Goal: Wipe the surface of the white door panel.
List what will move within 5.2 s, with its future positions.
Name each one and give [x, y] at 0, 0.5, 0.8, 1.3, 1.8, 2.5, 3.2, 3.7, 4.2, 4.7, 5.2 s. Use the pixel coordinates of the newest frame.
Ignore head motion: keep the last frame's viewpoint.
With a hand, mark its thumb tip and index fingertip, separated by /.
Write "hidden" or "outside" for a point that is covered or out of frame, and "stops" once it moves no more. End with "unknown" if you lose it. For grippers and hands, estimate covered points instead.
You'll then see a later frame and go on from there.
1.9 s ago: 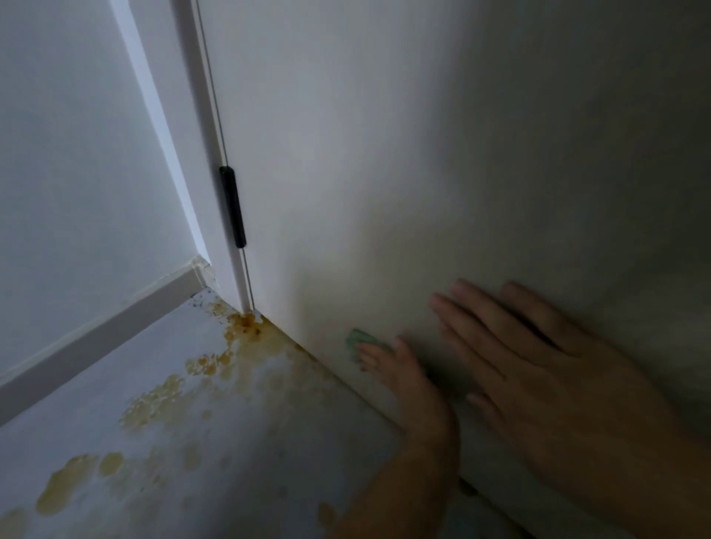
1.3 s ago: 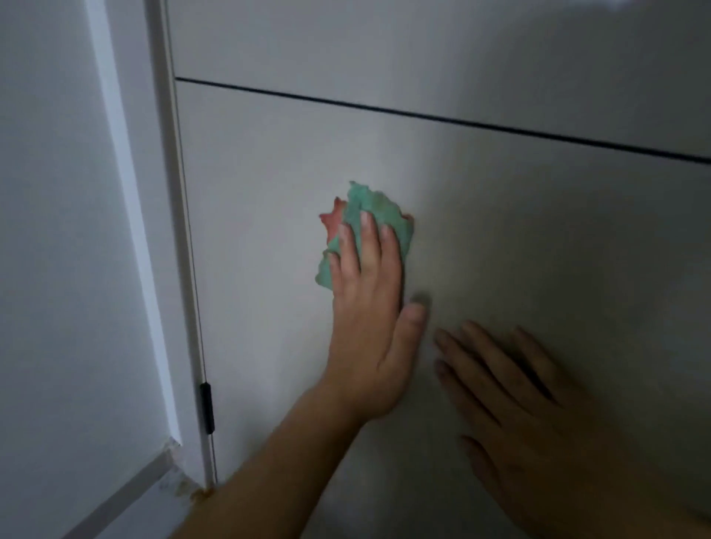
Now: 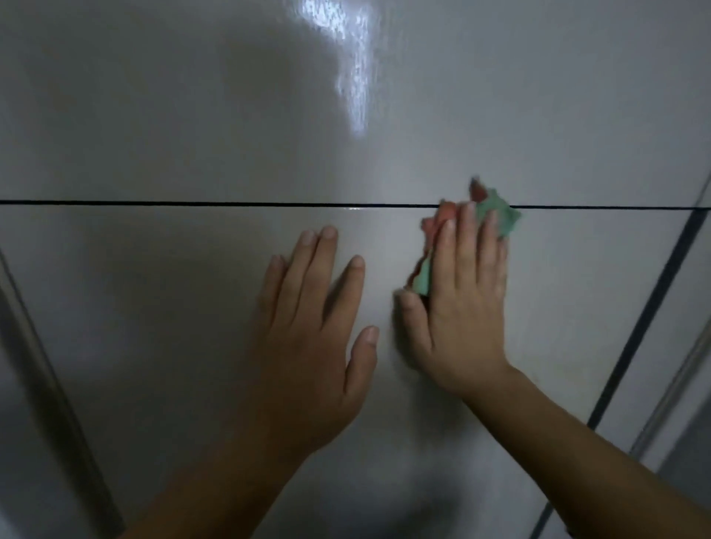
green and red cleaning cloth: [467, 228] [466, 247] [586, 279] [674, 308] [683, 285] outside [662, 415] [657, 419] [589, 374] [614, 364] [619, 348]
left hand: [367, 319]/[349, 259] [405, 337]/[391, 282] [426, 364]/[418, 308] [501, 366]/[505, 310] [544, 359]/[549, 303] [585, 359]/[589, 305] [565, 421]/[573, 371] [572, 425]/[579, 374] [515, 417]/[527, 362] [495, 412]/[509, 357] [467, 419]/[477, 361]
right hand: [408, 277]/[457, 211] [405, 312]/[437, 248] [537, 311]/[584, 270] [627, 314]/[675, 296] [628, 307]/[674, 278] [690, 278]/outside [636, 404]/[668, 404] [621, 413]/[659, 408] [556, 407]/[580, 368] [576, 383]/[616, 356] [570, 366]/[613, 341]

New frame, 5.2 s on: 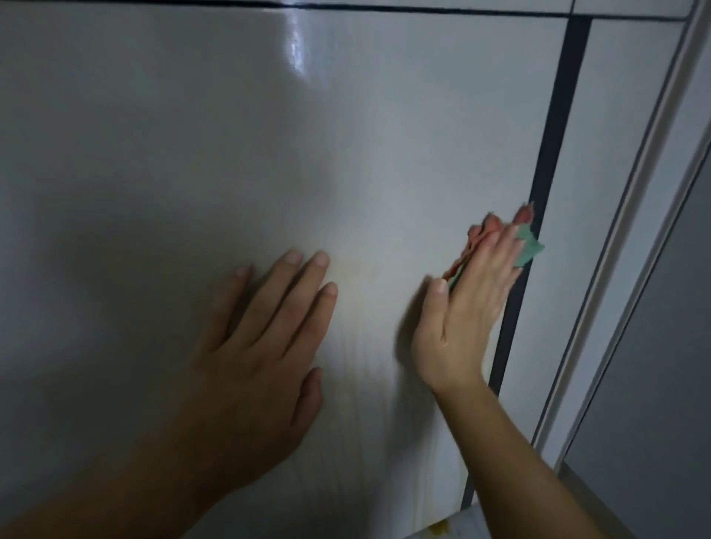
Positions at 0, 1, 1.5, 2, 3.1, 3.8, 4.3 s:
green and red cleaning cloth: [503, 240] [295, 233] [390, 209] [308, 244] [75, 337] [323, 317] [327, 377]
left hand: [309, 360]/[319, 283] [223, 387]/[232, 302] [194, 404]/[192, 318] [139, 442]/[122, 356] [87, 480]/[43, 404] [146, 474]/[145, 388] [212, 459]/[227, 384]
right hand: [448, 274]/[499, 234] [299, 309]/[271, 240] [355, 277]/[377, 202] [268, 314]/[285, 234] [119, 408]/[50, 356] [262, 368]/[316, 310] [283, 425]/[312, 370]

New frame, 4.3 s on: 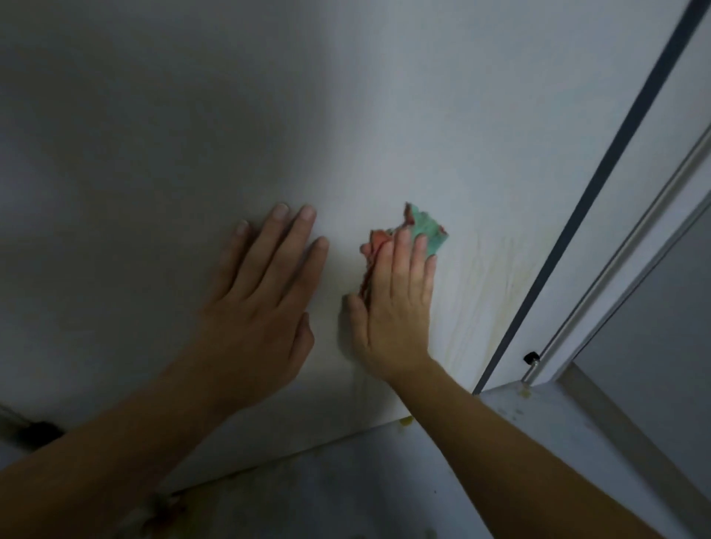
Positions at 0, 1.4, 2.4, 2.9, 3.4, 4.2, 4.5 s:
green and red cleaning cloth: [404, 240] [534, 319] [553, 324] [550, 331] [547, 347] [503, 382] [520, 319]
left hand: [294, 304]/[311, 232] [456, 313]/[484, 266] [489, 331]/[504, 287] [484, 330]/[509, 287] [487, 331]/[511, 290] [488, 334]/[511, 292] [465, 339]/[492, 296]
right hand: [355, 286]/[392, 231] [509, 317]/[554, 311] [526, 323]/[559, 319] [518, 331]/[548, 328] [522, 342]/[556, 343] [491, 367]/[509, 373] [485, 322]/[511, 312]

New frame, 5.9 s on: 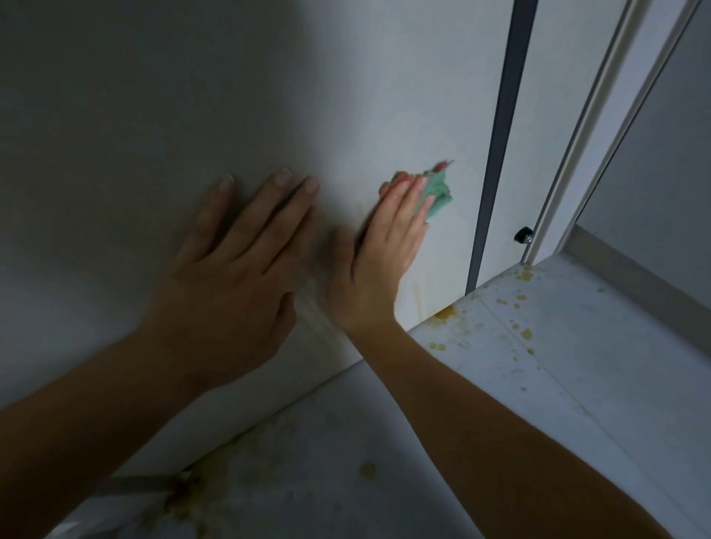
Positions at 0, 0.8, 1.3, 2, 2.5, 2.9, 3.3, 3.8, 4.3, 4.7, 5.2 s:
green and red cleaning cloth: [420, 193] [408, 314] [445, 289] [418, 218] [398, 208] [287, 94] [221, 122] [86, 258] outside [2, 311] [88, 237]
left hand: [286, 280]/[305, 198] [301, 287]/[322, 214] [298, 284]/[324, 213] [210, 300]/[211, 207] [191, 302]/[193, 210] [136, 318]/[94, 220] [129, 336]/[62, 245] [5, 364]/outside outside outside [64, 408]/outside
right hand: [352, 218]/[406, 181] [414, 297]/[412, 303] [449, 272]/[459, 275] [357, 244]/[408, 201] [325, 245]/[380, 193] [237, 198]/[249, 99] [215, 230]/[177, 133] [148, 311]/[50, 291] [56, 316]/outside [97, 320]/outside [164, 280]/[50, 260]

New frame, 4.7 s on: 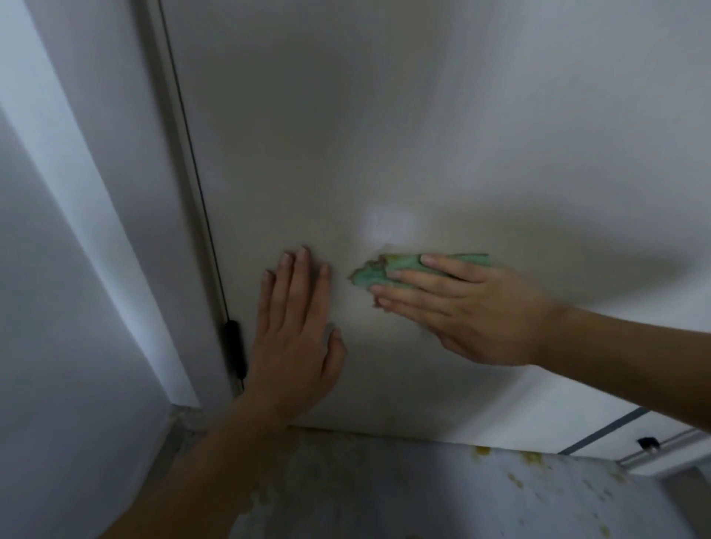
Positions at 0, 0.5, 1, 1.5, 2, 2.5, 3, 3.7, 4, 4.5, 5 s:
green and red cleaning cloth: [402, 273] [479, 271] [614, 314] [556, 337] [501, 426] [462, 432] [509, 395] [481, 407] [485, 324] [497, 315] [481, 435]
left hand: [333, 320]/[317, 260] [366, 344]/[366, 283] [435, 364]/[471, 315] [432, 357]/[467, 311] [466, 375]/[506, 339] [467, 372]/[509, 338] [447, 375]/[483, 342] [390, 361]/[427, 319] [371, 357]/[407, 308] [366, 364]/[394, 314] [391, 384]/[425, 339]
right hand: [434, 311]/[386, 279] [486, 316]/[460, 271] [527, 335]/[584, 304] [491, 348]/[541, 325] [505, 409]/[506, 399] [483, 425]/[470, 433] [474, 379]/[511, 386] [441, 398]/[481, 394] [425, 346]/[462, 314] [437, 344]/[473, 307] [477, 418]/[498, 421]

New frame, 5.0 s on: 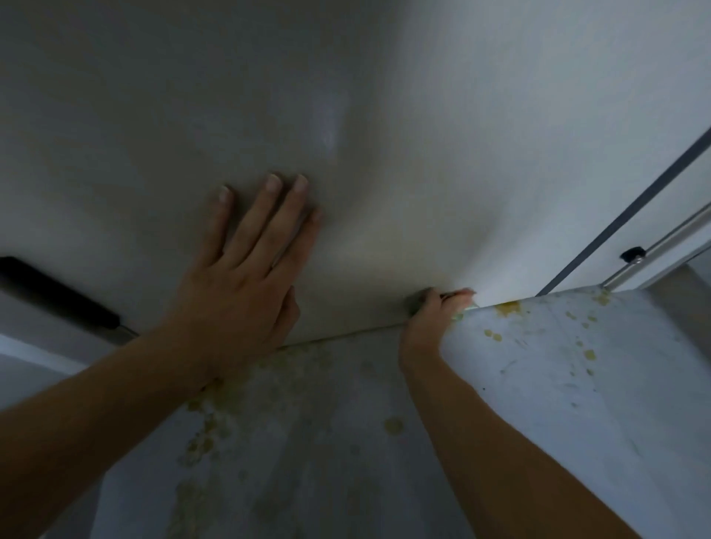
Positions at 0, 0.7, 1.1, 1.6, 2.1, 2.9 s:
green and red cleaning cloth: [444, 302] [285, 233] [229, 212] [196, 184] [354, 141] [561, 42]
left hand: [287, 275]/[306, 199] [165, 302]/[117, 220] [144, 300]/[78, 221] [132, 305]/[61, 219] [225, 294]/[206, 210] [463, 186]/[463, 85]
right hand: [435, 285]/[462, 282] [261, 291]/[242, 234] [280, 257]/[193, 225] [255, 237]/[153, 203] [385, 177]/[323, 153] [592, 54]/[556, 44]

